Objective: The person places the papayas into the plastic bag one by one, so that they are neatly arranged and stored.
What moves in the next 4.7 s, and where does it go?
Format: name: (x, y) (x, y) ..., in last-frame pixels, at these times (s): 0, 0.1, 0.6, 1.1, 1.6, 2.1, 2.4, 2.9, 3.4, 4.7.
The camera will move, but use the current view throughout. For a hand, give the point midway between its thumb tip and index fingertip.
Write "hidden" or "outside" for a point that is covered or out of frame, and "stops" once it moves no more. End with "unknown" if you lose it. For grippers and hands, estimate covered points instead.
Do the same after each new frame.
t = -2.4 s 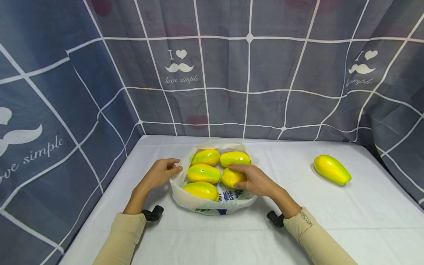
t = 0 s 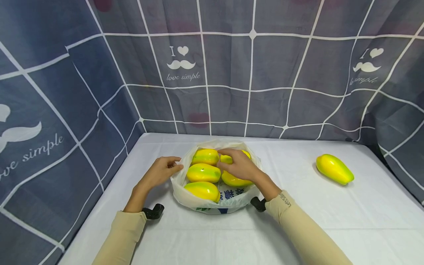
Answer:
yellow-green papaya: (335, 169) (335, 169) (335, 169) (335, 169) (335, 169) (335, 169) (335, 169) (334, 170) (334, 173) (299, 172)
right hand: (216, 159) (219, 159) (249, 165) (282, 173) (312, 174) (335, 165) (338, 161) (336, 163) (335, 166) (299, 170)

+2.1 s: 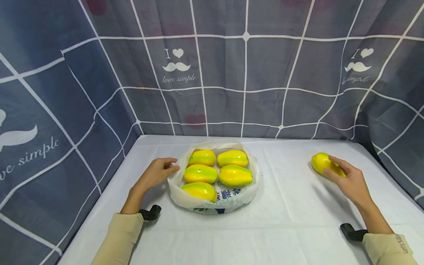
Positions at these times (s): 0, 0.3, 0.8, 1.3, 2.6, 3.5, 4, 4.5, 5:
yellow-green papaya: (329, 166) (329, 167) (328, 168) (328, 171) (293, 171) (233, 174) (227, 186) (230, 191) (233, 194)
right hand: (329, 163) (332, 160) (330, 161) (330, 164) (294, 168) (232, 176) (225, 186) (228, 192) (229, 196)

